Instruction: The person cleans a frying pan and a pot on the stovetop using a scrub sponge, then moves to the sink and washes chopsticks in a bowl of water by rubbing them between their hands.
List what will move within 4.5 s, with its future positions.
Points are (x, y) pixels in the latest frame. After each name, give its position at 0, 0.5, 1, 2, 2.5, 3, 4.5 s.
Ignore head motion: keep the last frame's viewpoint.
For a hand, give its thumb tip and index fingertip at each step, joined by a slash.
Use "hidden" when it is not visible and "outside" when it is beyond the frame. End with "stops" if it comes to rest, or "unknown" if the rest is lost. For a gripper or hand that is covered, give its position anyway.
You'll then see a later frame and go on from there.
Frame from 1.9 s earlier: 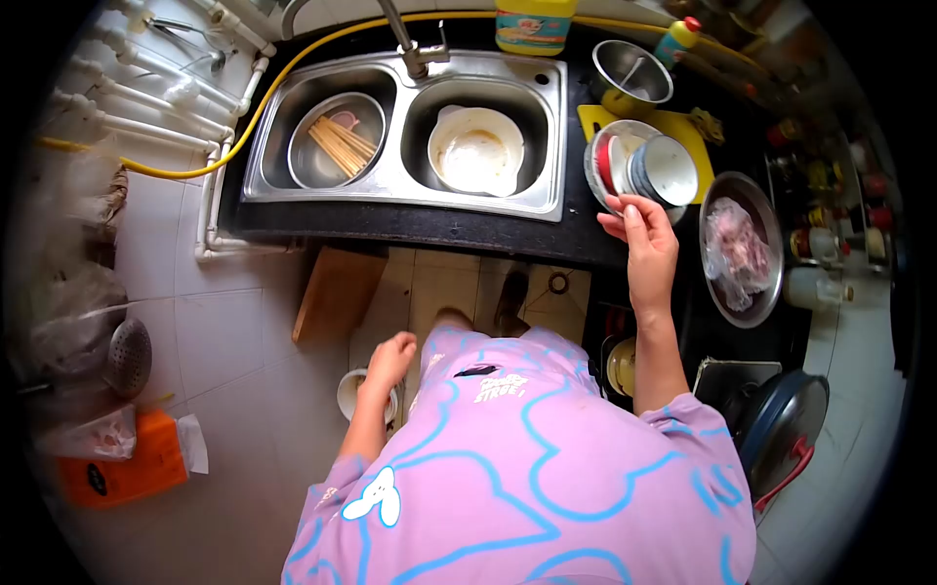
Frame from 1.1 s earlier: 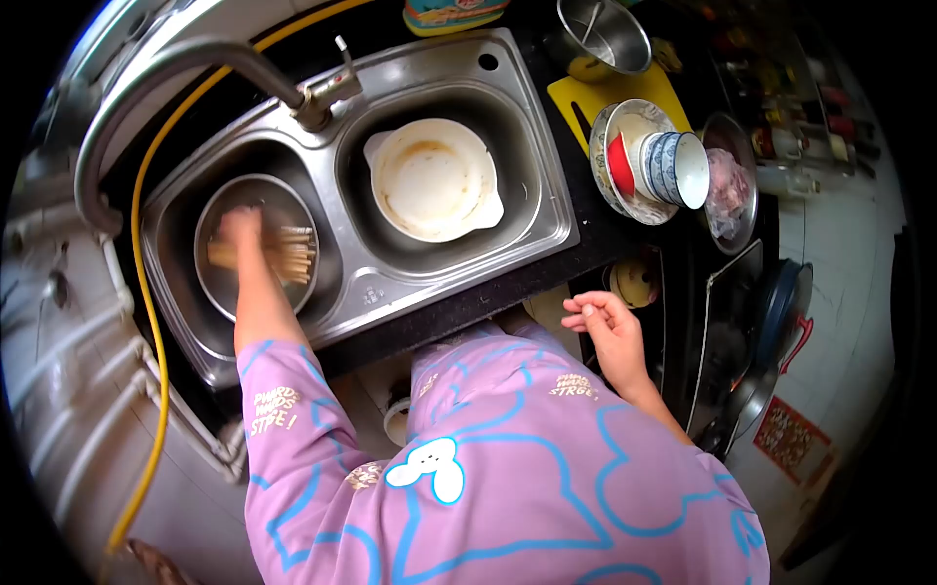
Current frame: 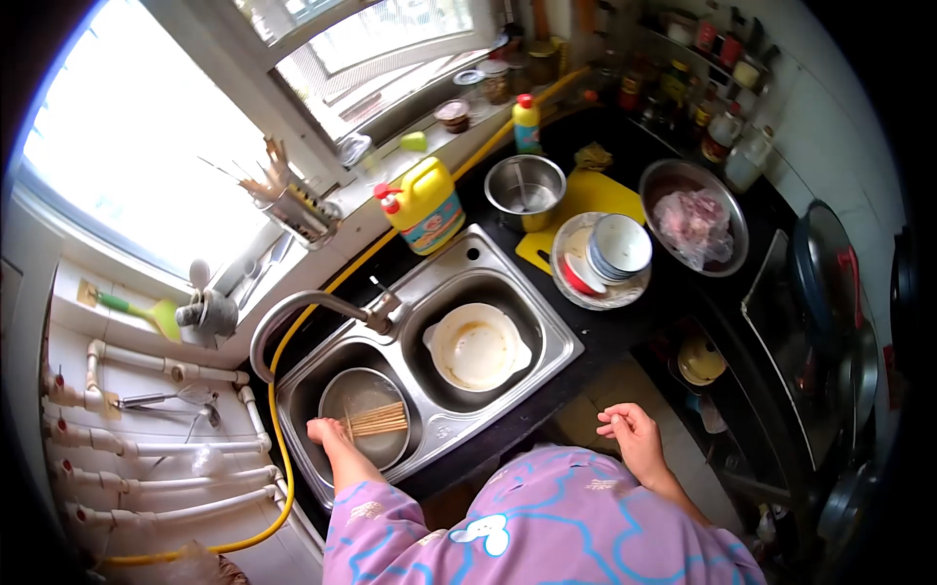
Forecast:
round pink scrub sponge: (347, 412) (440, 375) (835, 499) (882, 403) (871, 387) (859, 372) (870, 382)
left hand: (311, 417)/(318, 424) (388, 362)/(406, 337) (821, 473)/(820, 477) (864, 403)/(857, 389) (855, 395)/(858, 400) (856, 397)/(859, 400) (862, 405)/(854, 406)
right hand: (615, 417)/(607, 414) (708, 441)/(700, 437) (812, 500)/(808, 490) (880, 399)/(878, 395) (865, 379)/(861, 382) (849, 372)/(845, 360) (858, 394)/(853, 387)

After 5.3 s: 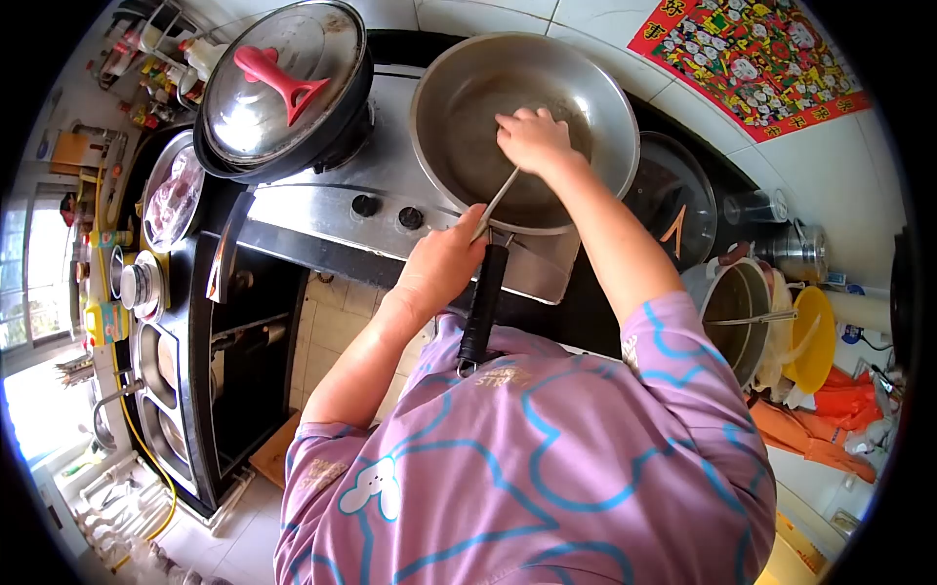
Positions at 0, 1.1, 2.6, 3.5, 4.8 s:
round pink scrub sponge: hidden (492, 193) (507, 168) (508, 111) (516, 164)
metal spatula with grey handle: (502, 193) (485, 130) (589, 235) (580, 247) (580, 247)
left hand: (482, 242)/(479, 205) (477, 199)/(453, 171) (488, 263)/(519, 264) stops
right hand: (504, 131)/(507, 122) (506, 154)/(515, 158) (619, 190)/(616, 202) (519, 119)/(513, 113) (529, 175)/(528, 166)

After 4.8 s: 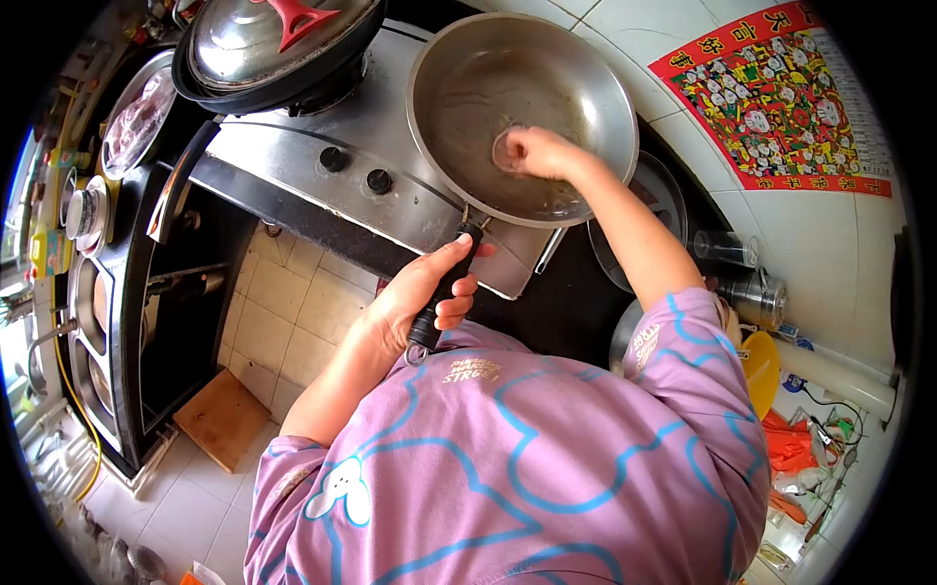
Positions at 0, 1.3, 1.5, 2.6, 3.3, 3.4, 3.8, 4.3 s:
round pink scrub sponge: (508, 149) (456, 153) (443, 90) (448, 66) (454, 174) (473, 188) (592, 192) (498, 18)
right hand: (515, 164)/(516, 154) (456, 165)/(454, 156) (454, 105)/(444, 99) (449, 60)/(445, 62) (454, 195)/(446, 176) (487, 215)/(465, 187) (593, 203)/(588, 202) (498, 30)/(497, 29)

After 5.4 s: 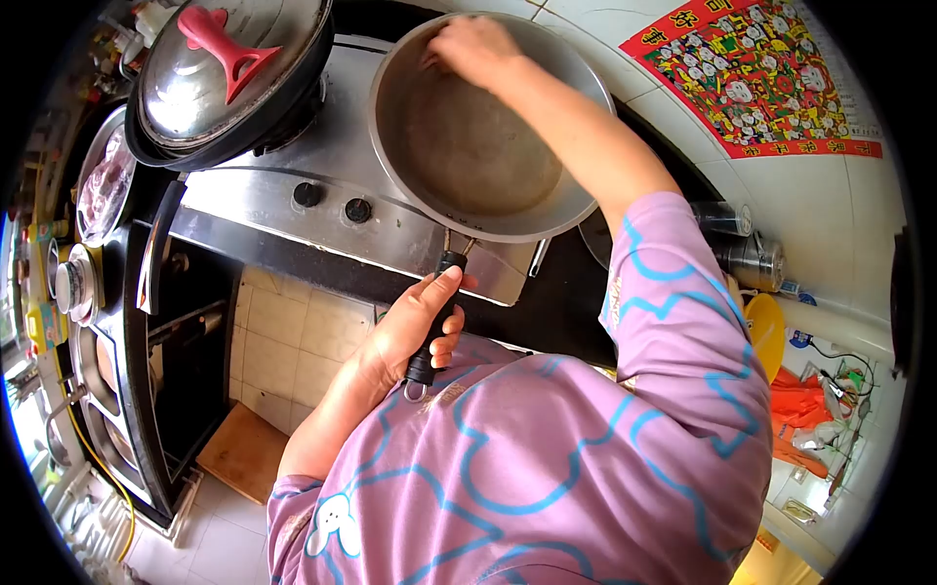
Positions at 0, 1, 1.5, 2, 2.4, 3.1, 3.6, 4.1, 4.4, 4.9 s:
round pink scrub sponge: (436, 56) (506, 127) (526, 150) (418, 113) (540, 121) (390, 121) (400, 53) (469, 224) (586, 181) (429, 42)
right hand: (445, 59)/(432, 57) (503, 133)/(504, 112) (534, 163)/(534, 154) (423, 123)/(412, 113) (545, 131)/(550, 131) (378, 111)/(380, 120) (392, 49)/(403, 64) (491, 239)/(478, 221) (599, 189)/(590, 202) (449, 37)/(436, 39)

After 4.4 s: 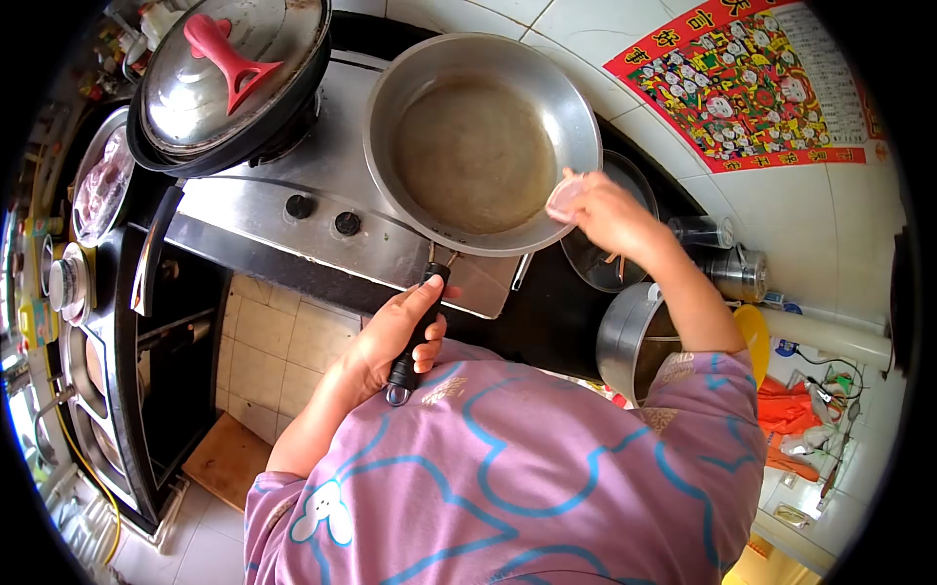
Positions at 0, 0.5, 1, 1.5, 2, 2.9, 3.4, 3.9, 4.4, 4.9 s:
round pink scrub sponge: (565, 197) (420, 62) (536, 187) (426, 125) (496, 182) (659, 314) (717, 363) (696, 376) (684, 375) (682, 376)
steel frying pan with black handle: (482, 143) (476, 144) (481, 143) (478, 143) (488, 146) (687, 285) (717, 332) (716, 334) (723, 345) (711, 397)
left hand: (435, 276)/(458, 300) (435, 276)/(453, 298) (436, 278)/(460, 296) (435, 277)/(458, 297) (452, 317)/(460, 294) (597, 425)/(606, 409) (653, 443)/(648, 423) (652, 437)/(651, 416) (639, 435)/(648, 408) (627, 442)/(651, 414)
right hand: (578, 204)/(568, 217) (439, 58)/(427, 59) (546, 187)/(552, 191) (442, 139)/(427, 116) (493, 195)/(509, 180) (674, 318)/(672, 303) (722, 369)/(722, 359) (703, 380)/(702, 368) (691, 375)/(688, 367) (700, 390)/(701, 384)

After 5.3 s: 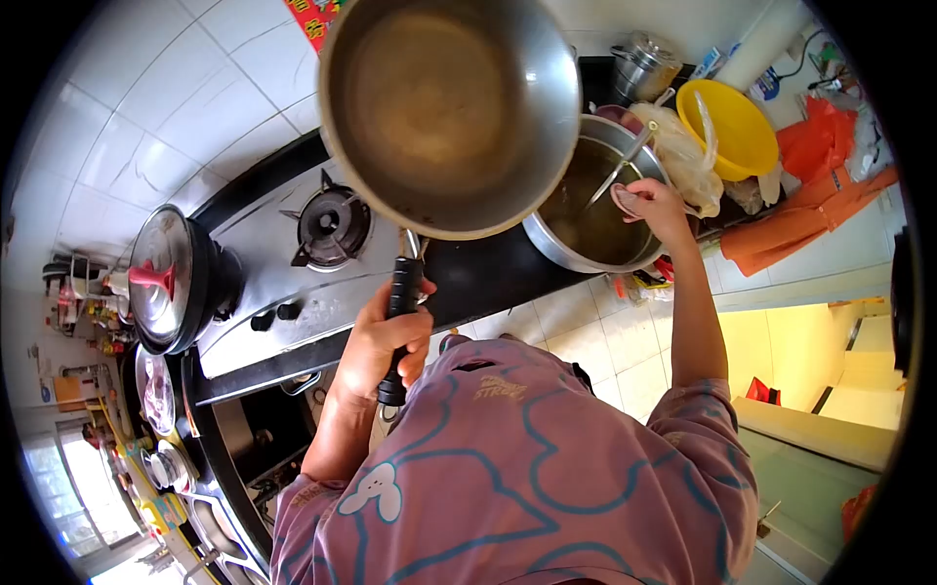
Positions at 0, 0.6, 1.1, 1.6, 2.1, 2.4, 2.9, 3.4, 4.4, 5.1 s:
round pink scrub sponge: (628, 200) (602, 204) (595, 202) (600, 191) (614, 192) (601, 185) (598, 187) (608, 205) (602, 198) (576, 190)
steel frying pan with black handle: (448, 110) (303, 199) stops
metal spatula with grey handle: (404, 201) (404, 201) (404, 201) (404, 201) (414, 166) (364, 192) (344, 210) (326, 224) stops
glass lid with orange and black handle: (459, 150) (459, 150) (459, 150) (459, 150) (459, 150) (459, 150) (459, 150) (467, 148) (453, 84) (307, 161)
left hand: (426, 322)/(430, 290) (309, 325)/(317, 308) (291, 322)/(305, 306) (424, 241)/(404, 234) (438, 226)/(423, 234) (395, 241)/(417, 240) (356, 242)/(375, 213) (483, 156)/(461, 159) (485, 126)/(452, 119) (332, 138)/(323, 151)
right hand: (622, 191)/(624, 194) (596, 196)/(601, 199) (591, 193)/(598, 197) (613, 192)/(608, 182) (627, 191)/(621, 180) (616, 184)/(606, 172) (613, 186)/(605, 176) (624, 208)/(618, 195) (617, 199)/(610, 188) (590, 190)/(583, 178)

